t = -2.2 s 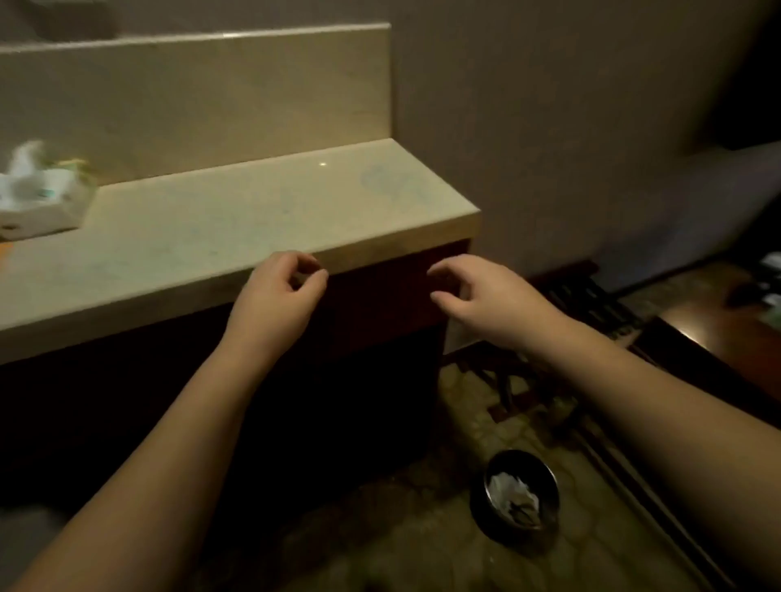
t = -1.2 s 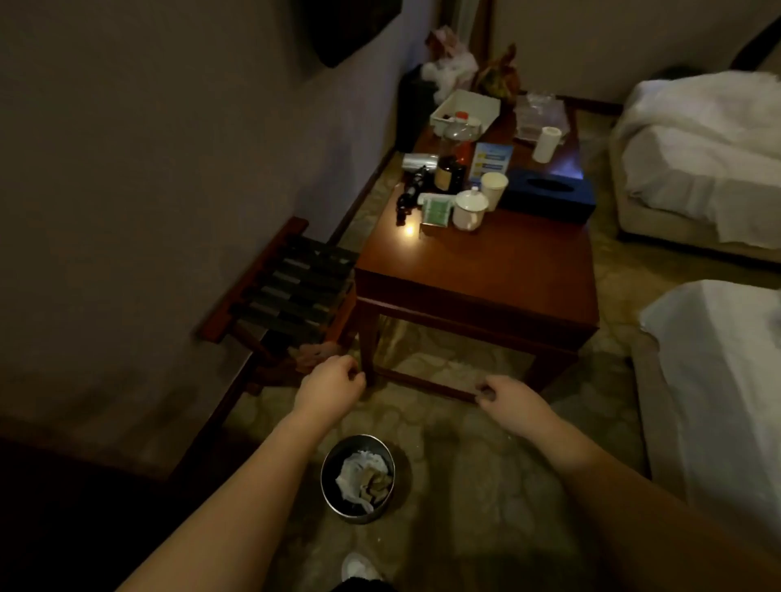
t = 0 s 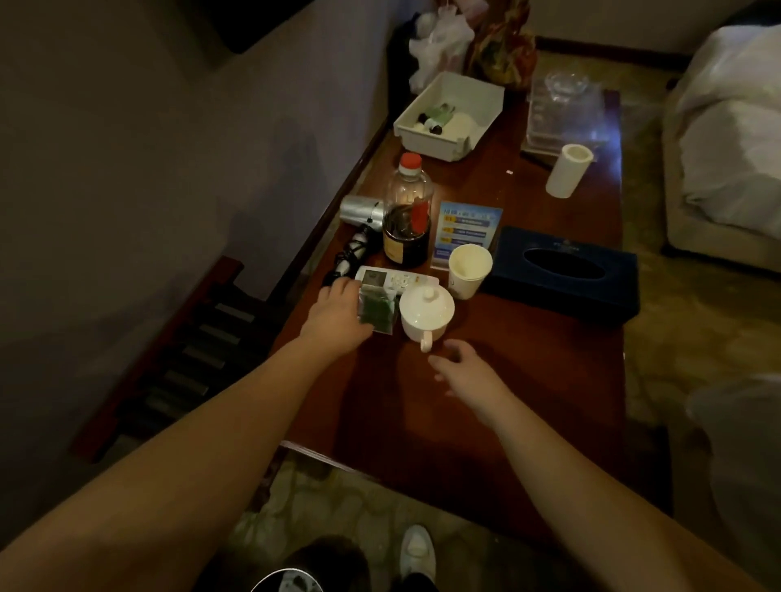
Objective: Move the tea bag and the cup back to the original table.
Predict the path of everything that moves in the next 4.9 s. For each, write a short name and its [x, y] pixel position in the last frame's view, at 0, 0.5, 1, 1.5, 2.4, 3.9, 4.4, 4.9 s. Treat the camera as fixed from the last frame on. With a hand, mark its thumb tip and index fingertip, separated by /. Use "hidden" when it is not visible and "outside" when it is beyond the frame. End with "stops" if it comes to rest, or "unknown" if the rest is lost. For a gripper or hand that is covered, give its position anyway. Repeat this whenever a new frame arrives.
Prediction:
clear holder of green tea bags: [377, 309] [377, 312] [366, 326] [186, 503] hidden hidden hidden hidden
white lidded ceramic cup: [426, 312] [426, 312] [430, 323] [322, 411] hidden hidden hidden hidden
left hand: [370, 323]/[359, 279] [380, 319]/[368, 280] [372, 339]/[352, 316] [205, 533]/[168, 493] unknown
right hand: [431, 354]/[443, 339] [419, 340]/[420, 337] [438, 341]/[426, 351] [353, 427]/[342, 452] unknown

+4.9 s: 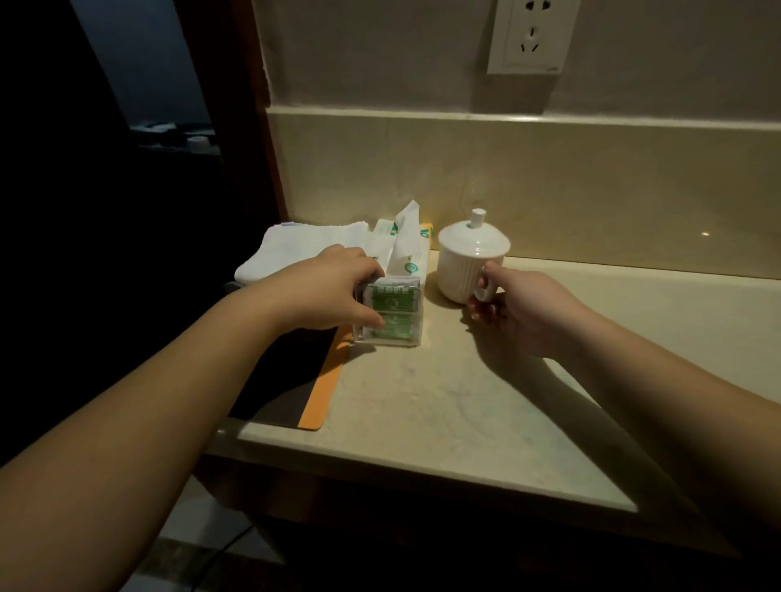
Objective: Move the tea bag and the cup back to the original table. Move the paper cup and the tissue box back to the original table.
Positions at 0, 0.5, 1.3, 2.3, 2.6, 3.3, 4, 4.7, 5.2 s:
clear holder of green tea bags: [390, 311] [390, 309] [392, 304] [374, 288] stops
white lidded ceramic cup: [471, 259] [460, 241] [455, 236] [467, 240] stops
left hand: [387, 317]/[386, 280] [384, 310]/[383, 279] [385, 305]/[381, 277] outside outside unknown
right hand: [486, 264]/[476, 287] [456, 266]/[448, 270] [449, 240]/[437, 267] outside unknown

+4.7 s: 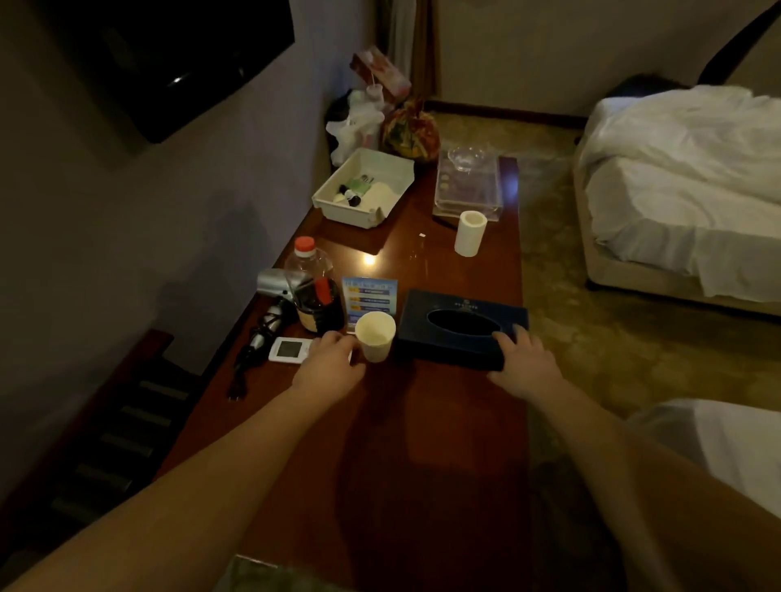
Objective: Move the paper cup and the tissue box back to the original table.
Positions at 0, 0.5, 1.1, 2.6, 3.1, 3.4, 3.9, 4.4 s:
paper cup: [375, 336] [377, 335] [360, 372] hidden hidden hidden hidden hidden
dark blue tissue box: [461, 328] [461, 330] [462, 345] hidden hidden hidden hidden hidden
left hand: [361, 359]/[358, 338] [368, 347]/[370, 337] [348, 383]/[352, 375] unknown
right hand: [486, 370]/[497, 327] [478, 362]/[490, 331] [479, 384]/[492, 348] unknown

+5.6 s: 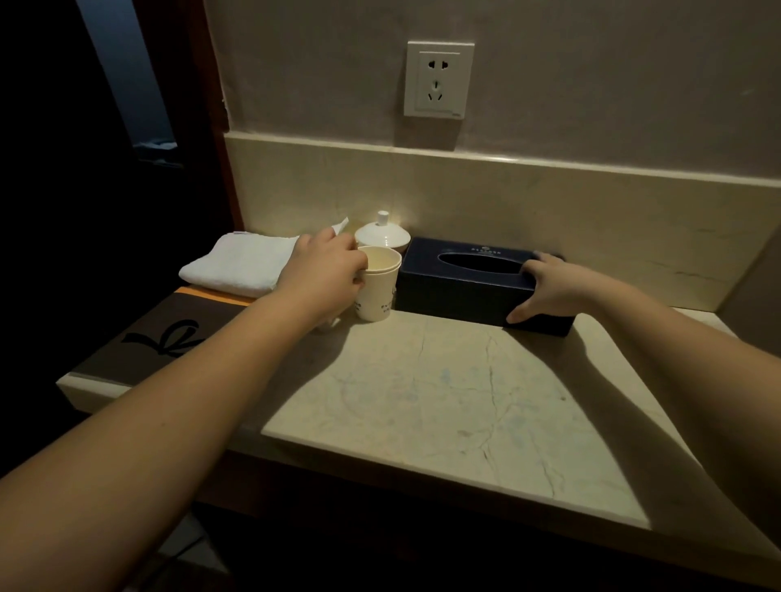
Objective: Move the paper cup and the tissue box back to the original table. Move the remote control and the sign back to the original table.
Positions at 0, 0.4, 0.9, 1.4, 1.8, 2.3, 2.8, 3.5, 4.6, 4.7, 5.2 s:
left hand: [366, 269]/[366, 261] [367, 270]/[368, 251] [442, 275]/[436, 268] outside outside unknown
right hand: [504, 315]/[516, 270] [504, 316]/[516, 271] [521, 320]/[550, 264] outside unknown

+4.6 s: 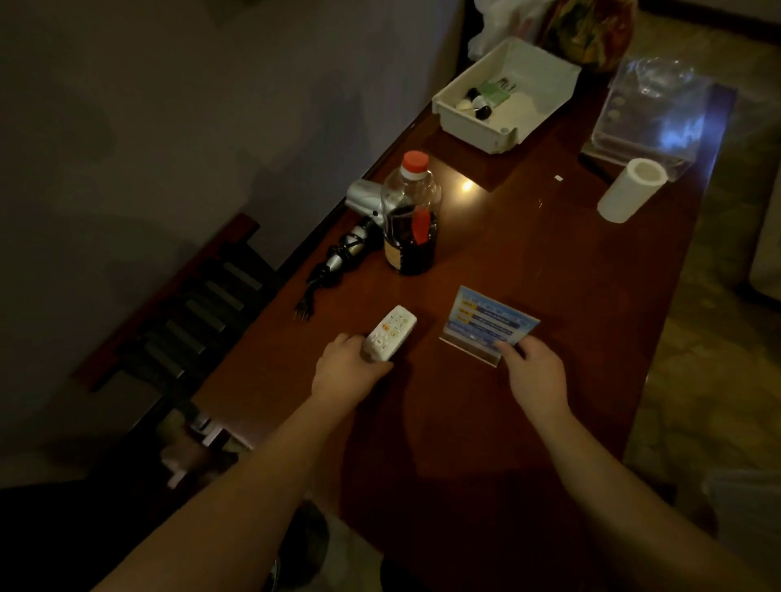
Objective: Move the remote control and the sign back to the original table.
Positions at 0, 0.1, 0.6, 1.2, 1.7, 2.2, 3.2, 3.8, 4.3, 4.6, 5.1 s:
white remote control: [384, 339] [369, 361] [148, 546] outside hidden hidden hidden hidden hidden hidden hidden
blue sign in acrylic stand: [487, 325] [483, 342] [283, 482] outside hidden hidden hidden hidden hidden hidden hidden
left hand: [391, 359]/[369, 340] [380, 380]/[356, 363] [150, 579]/[143, 544] unknown
right hand: [500, 339]/[498, 335] [495, 358]/[492, 353] [317, 482]/[313, 482] outside unknown

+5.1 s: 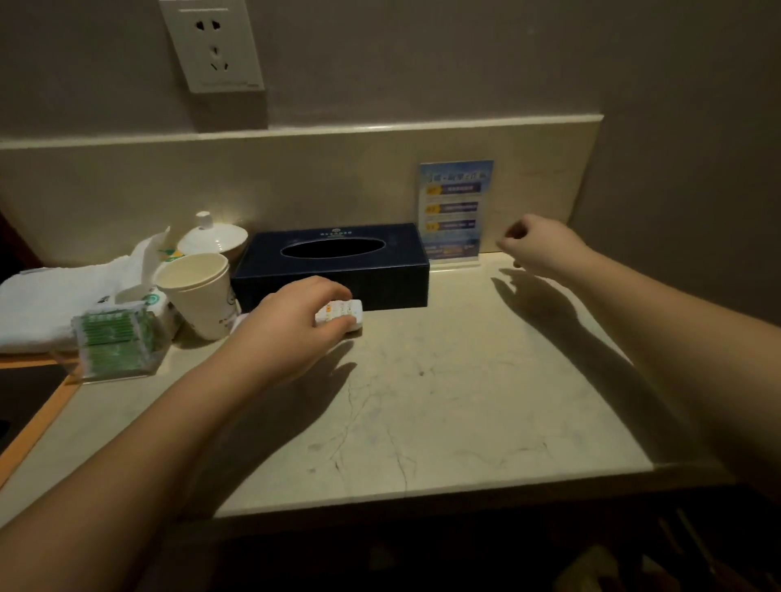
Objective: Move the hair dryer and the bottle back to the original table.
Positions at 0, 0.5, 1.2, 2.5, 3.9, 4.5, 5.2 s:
left hand: [356, 313]/[358, 287] [775, 372]/[758, 348] outside outside outside outside outside
right hand: [496, 238]/[503, 235] outside outside outside outside outside outside

